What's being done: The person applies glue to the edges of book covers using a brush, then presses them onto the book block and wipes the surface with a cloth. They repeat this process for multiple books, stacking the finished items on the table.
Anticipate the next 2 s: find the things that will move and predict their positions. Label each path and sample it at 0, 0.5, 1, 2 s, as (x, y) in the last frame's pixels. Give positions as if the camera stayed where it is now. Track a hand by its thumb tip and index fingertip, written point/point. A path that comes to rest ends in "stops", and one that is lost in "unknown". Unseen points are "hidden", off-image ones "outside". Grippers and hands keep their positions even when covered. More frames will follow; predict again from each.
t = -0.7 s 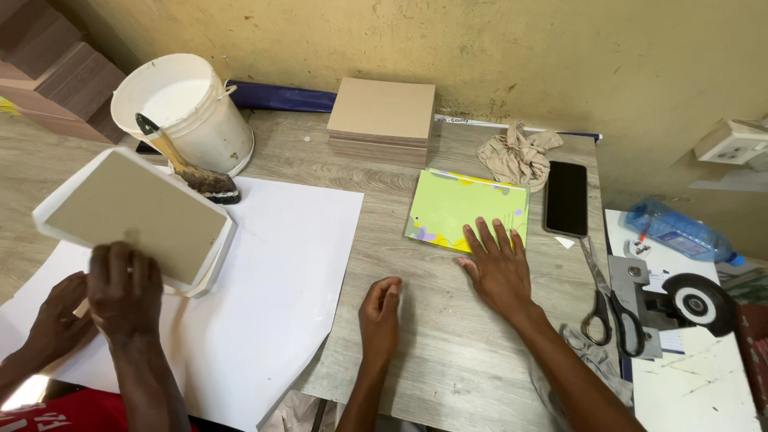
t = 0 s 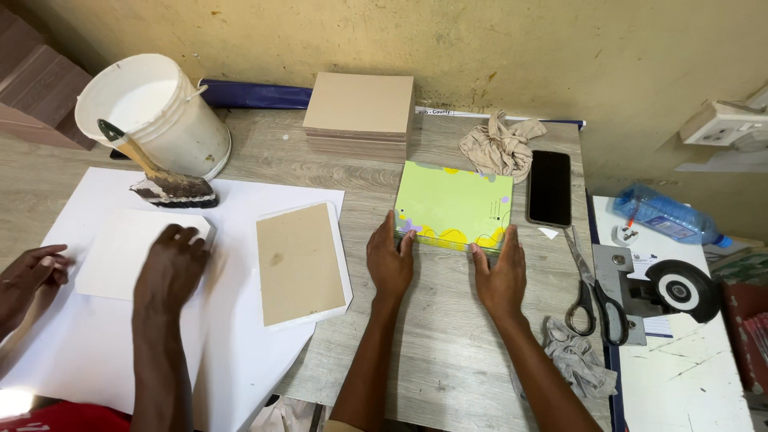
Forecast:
brown board on white cover paper: (301, 264) (301, 264) (301, 264) (315, 242)
left hand: (413, 232)/(390, 213) (327, 273)/(311, 258) (217, 321)/(230, 310) (238, 293)/(258, 286)
right hand: (473, 246)/(510, 227) (492, 241)/(525, 229) (519, 347)/(505, 338) (487, 375)/(476, 370)

